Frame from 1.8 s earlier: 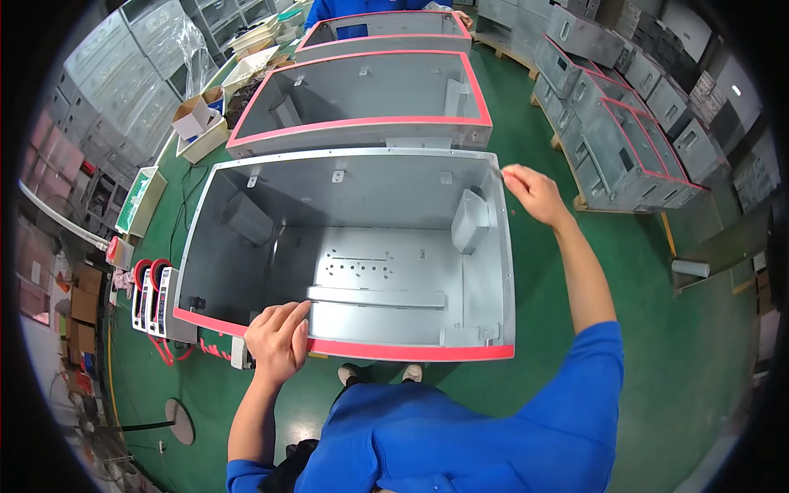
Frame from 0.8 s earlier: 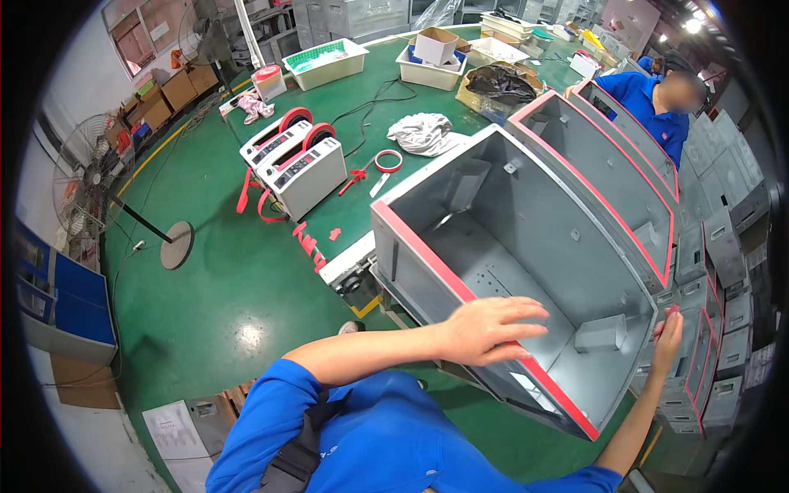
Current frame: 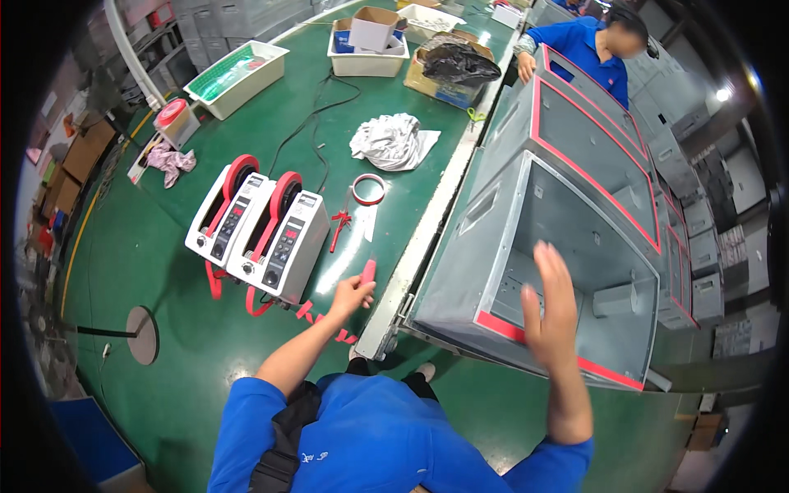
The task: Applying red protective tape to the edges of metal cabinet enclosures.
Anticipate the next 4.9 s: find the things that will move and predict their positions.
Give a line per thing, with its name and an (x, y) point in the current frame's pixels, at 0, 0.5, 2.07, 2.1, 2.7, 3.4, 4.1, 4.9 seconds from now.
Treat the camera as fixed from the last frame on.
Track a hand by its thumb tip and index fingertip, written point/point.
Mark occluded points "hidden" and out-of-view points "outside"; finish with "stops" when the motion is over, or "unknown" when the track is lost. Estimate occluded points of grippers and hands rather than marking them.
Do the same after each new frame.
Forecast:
gray metal cabinet enclosure: (542, 277) (543, 273) (532, 284) (534, 286) (551, 321) (565, 344) (540, 353) (558, 373)
small pink utility knife: (369, 272) (355, 274) hidden hidden (353, 267) stops
left hand: (373, 283)/(372, 287) (353, 281)/(345, 269) (462, 199)/(464, 207) (462, 199)/(465, 208) (466, 350)/(478, 316) (507, 366)/(544, 349) (465, 443)/(475, 435) (542, 410)/(555, 392)
right hand: (527, 287)/(541, 252) (531, 181)/(550, 162) (524, 372)/(542, 368) (528, 371)/(546, 368) (569, 412)/(578, 399) (509, 424)/(507, 419) (454, 419)/(462, 401) (523, 442)/(516, 431)

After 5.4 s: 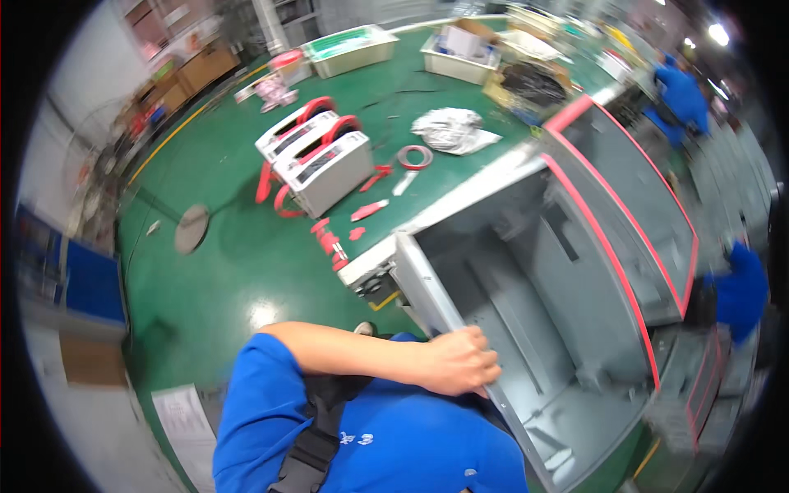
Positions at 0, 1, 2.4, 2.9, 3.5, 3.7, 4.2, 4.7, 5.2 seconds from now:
gray metal cabinet enclosure: (536, 314) (537, 291) stops
long red tape strip: (263, 182) (264, 175) (273, 358) (356, 423) (512, 433) (540, 420) (563, 413) (557, 406) (555, 405)
left hand: (478, 394)/(475, 372) (265, 173)/(264, 170) (273, 254)/(275, 251) (291, 215)/(299, 210) (355, 176)/(360, 169) (376, 173)/(382, 171) (382, 190)/(381, 192) (381, 191)/(376, 192) (380, 186)/(374, 184)
right hand: (519, 430)/(512, 422) (418, 355)/(412, 355) (351, 398)/(359, 384) outside/(448, 490) (595, 479)/(593, 479) (612, 468)/(610, 469) (609, 455)/(608, 456) (599, 450)/(599, 450) (598, 450)/(598, 450)

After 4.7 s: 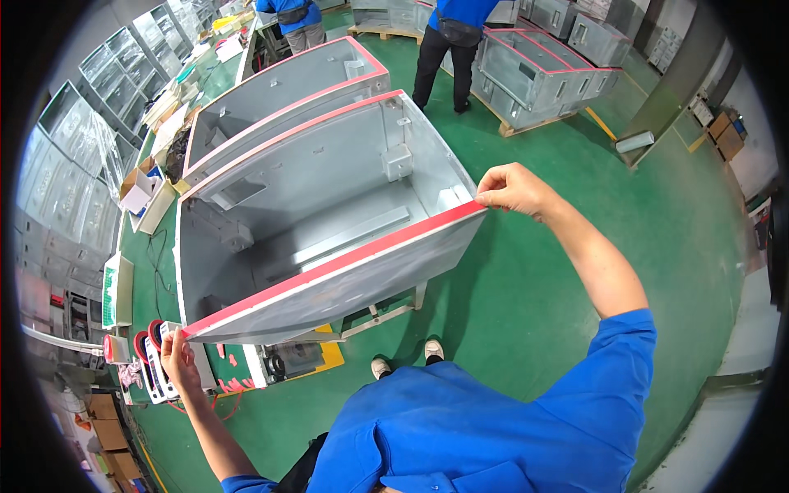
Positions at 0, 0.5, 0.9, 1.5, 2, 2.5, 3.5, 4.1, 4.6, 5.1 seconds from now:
long red tape strip: (333, 263) (337, 262) (337, 261) (339, 262) (340, 263) (337, 265) (320, 276) (320, 276) (307, 280) (295, 285)
right hand: (479, 199)/(482, 199) (478, 201)/(481, 200) (479, 202)/(481, 199) (480, 202)/(483, 200) (481, 202)/(483, 200) (484, 199)/(482, 189) (488, 193)/(487, 192) (492, 192)/(495, 183) (385, 276)/(372, 239) (386, 274)/(370, 241)

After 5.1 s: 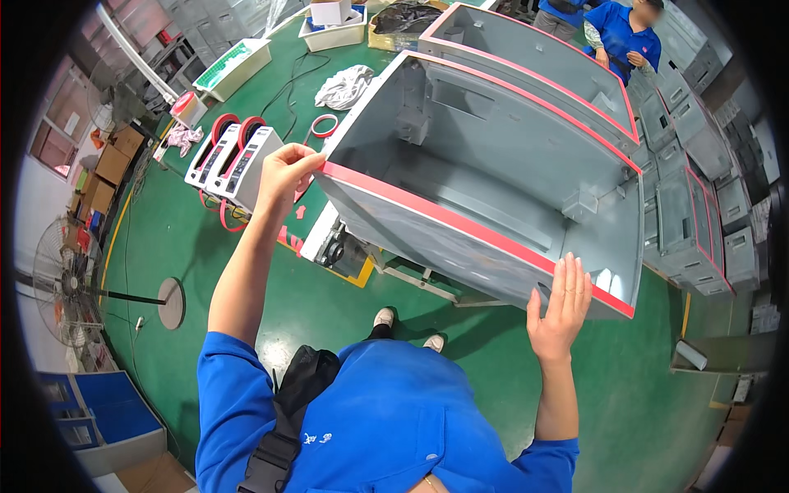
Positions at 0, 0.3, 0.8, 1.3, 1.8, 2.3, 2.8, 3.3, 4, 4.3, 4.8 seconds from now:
gray metal cabinet enclosure: (481, 191) (481, 191) (481, 191) (481, 191) (481, 191) (481, 191) (481, 191) (481, 191) (481, 191) (481, 191) (490, 206)
long red tape strip: (478, 232) (479, 231) (474, 229) (472, 228) (459, 220) (447, 218) (472, 219) (460, 220) (466, 241) (563, 260) (563, 260)
right hand: (540, 292)/(563, 262) (541, 292)/(564, 262) (536, 287)/(560, 258) (481, 269)/(500, 230) (464, 257)/(475, 218) unknown

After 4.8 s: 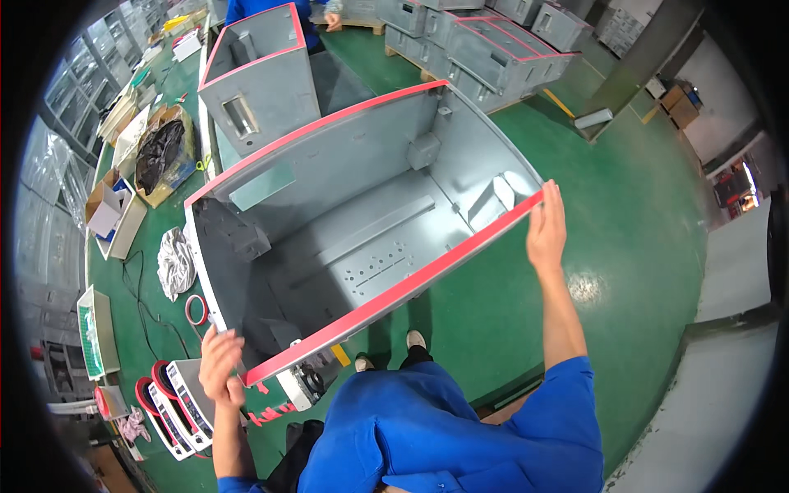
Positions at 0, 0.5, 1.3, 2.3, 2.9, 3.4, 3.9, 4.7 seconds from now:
gray metal cabinet enclosure: (364, 234) (369, 212) (362, 245) (373, 214) (386, 198) (383, 212) stops
short red tape strip: (234, 448) (234, 448) (234, 448) (234, 448) (234, 448) (238, 438) (319, 463) (363, 348)
left hand: (239, 372)/(244, 345) (355, 358)/(347, 324) (389, 362)/(386, 325) (398, 369)/(386, 323) (328, 379)/(310, 363) (245, 442)/(249, 443) (320, 462)/(314, 459) (250, 342)/(252, 339)
right hand: (534, 210)/(544, 188) (515, 112)/(512, 104) (408, 410)/(399, 390) (493, 91)/(494, 85) (462, 175)/(465, 156) (448, 402)/(440, 387) (328, 464)/(317, 455) (486, 337)/(488, 330)

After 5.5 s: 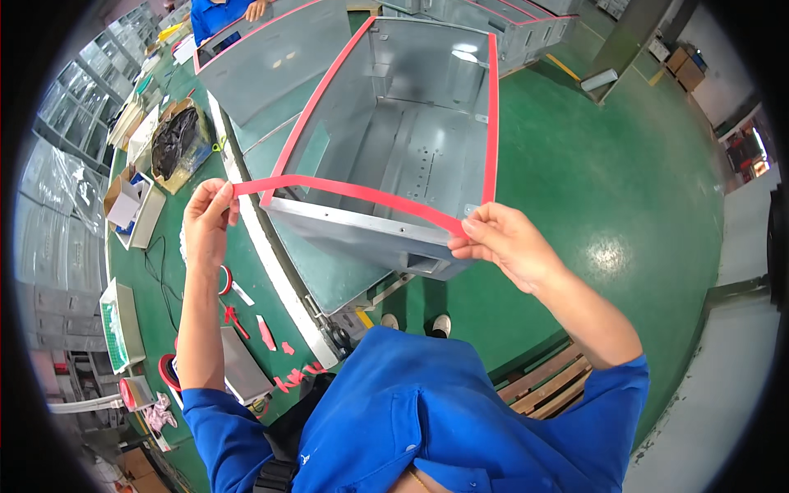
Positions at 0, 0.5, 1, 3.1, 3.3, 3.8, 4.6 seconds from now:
short red tape strip: (351, 190) (361, 188) (375, 217) (379, 224) (379, 225) (379, 224) (375, 220)
left hand: (228, 185)/(228, 189) (234, 176)/(236, 177) (258, 189)/(258, 191) (260, 192)/(259, 194) (259, 194)/(257, 195) (261, 197)/(259, 196) (277, 196)/(276, 194)
right hand: (469, 217)/(467, 224) (474, 206)/(479, 208) (486, 236)/(491, 239) (493, 243)/(494, 231) (495, 245)/(495, 233) (496, 243)/(497, 231) (506, 241)/(511, 230)

